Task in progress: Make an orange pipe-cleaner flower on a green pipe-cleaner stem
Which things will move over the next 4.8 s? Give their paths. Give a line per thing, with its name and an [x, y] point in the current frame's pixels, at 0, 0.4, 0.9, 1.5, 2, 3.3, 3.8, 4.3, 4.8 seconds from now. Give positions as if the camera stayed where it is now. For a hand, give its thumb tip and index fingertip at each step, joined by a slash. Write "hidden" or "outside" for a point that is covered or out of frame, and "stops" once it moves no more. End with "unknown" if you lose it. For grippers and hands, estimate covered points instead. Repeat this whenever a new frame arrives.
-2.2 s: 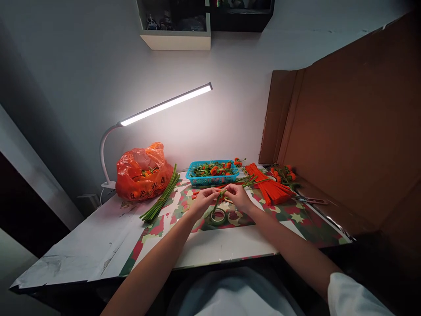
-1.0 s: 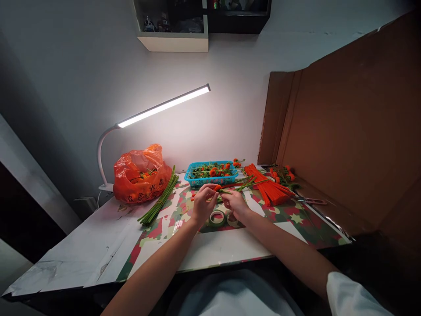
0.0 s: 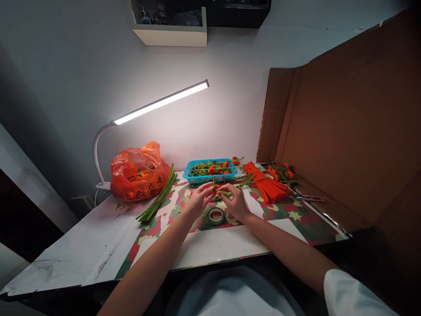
left hand: [213, 187]/[212, 183] [216, 189]/[216, 184] [217, 188]/[216, 187] [219, 191]/[218, 191] [219, 191]/[217, 191] [220, 192]/[219, 193] [219, 191]/[218, 192] [218, 190]/[217, 191] [221, 192]/[219, 194]
right hand: [219, 192]/[218, 193] [220, 189]/[219, 192] [221, 188]/[220, 191] [223, 184]/[223, 188] [223, 189]/[225, 193] [222, 191]/[226, 201] [219, 192]/[219, 194] [219, 192]/[219, 193] [221, 190]/[226, 193]

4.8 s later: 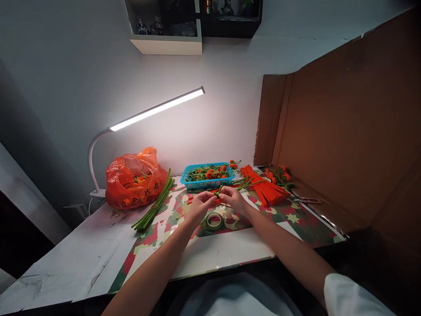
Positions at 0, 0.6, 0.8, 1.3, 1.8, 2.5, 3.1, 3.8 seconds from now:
left hand: [219, 197]/[216, 199] [216, 194]/[213, 201] [215, 193]/[213, 200] [214, 193]/[209, 204] [214, 195]/[212, 202] [211, 193]/[208, 201] stops
right hand: [219, 195]/[224, 198] [217, 201]/[219, 203] [217, 198]/[218, 201] [218, 198]/[218, 202] [216, 195]/[219, 199] [215, 198]/[216, 196] [217, 198]/[217, 199] [216, 197]/[216, 201]

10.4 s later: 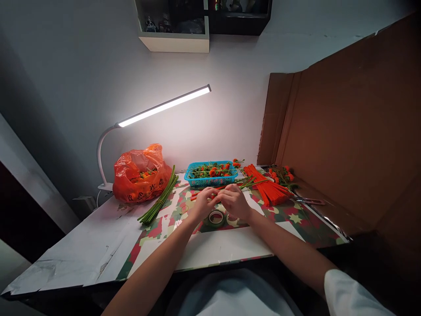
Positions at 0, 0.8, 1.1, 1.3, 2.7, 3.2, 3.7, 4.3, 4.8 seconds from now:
orange pipe-cleaner flower with green stem: [218, 195] [218, 193] [220, 195] [220, 197] [219, 202] [214, 213] [221, 193] stops
left hand: [220, 196]/[222, 198] [216, 194]/[219, 196] [217, 198]/[220, 200] [219, 200]/[218, 202] [220, 200]/[220, 202] [218, 209]/[218, 211] [223, 198]/[225, 200] [219, 194]/[217, 189] [221, 194]/[221, 187]
right hand: [221, 198]/[217, 204] [218, 194]/[219, 197] [222, 197]/[219, 197] [222, 196]/[220, 198] [219, 195]/[220, 199] [220, 204]/[218, 208] [221, 191]/[222, 194] [220, 191]/[222, 193] [221, 195]/[224, 201]

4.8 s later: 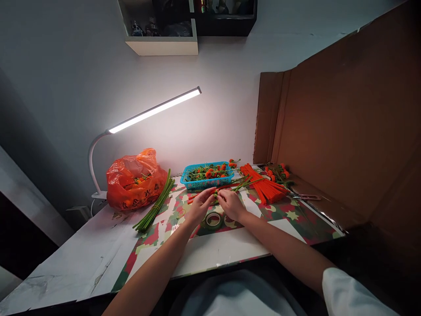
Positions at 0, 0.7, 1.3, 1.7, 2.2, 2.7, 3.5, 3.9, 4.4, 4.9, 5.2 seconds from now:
left hand: [217, 196]/[217, 188] [211, 191]/[210, 190] [218, 199]/[218, 189] [216, 196]/[214, 189] [215, 194]/[214, 190] [217, 197]/[218, 196] [214, 193]/[215, 192] [217, 196]/[219, 195] [219, 202]/[217, 204] [215, 194]/[216, 195] [216, 195]/[216, 196]

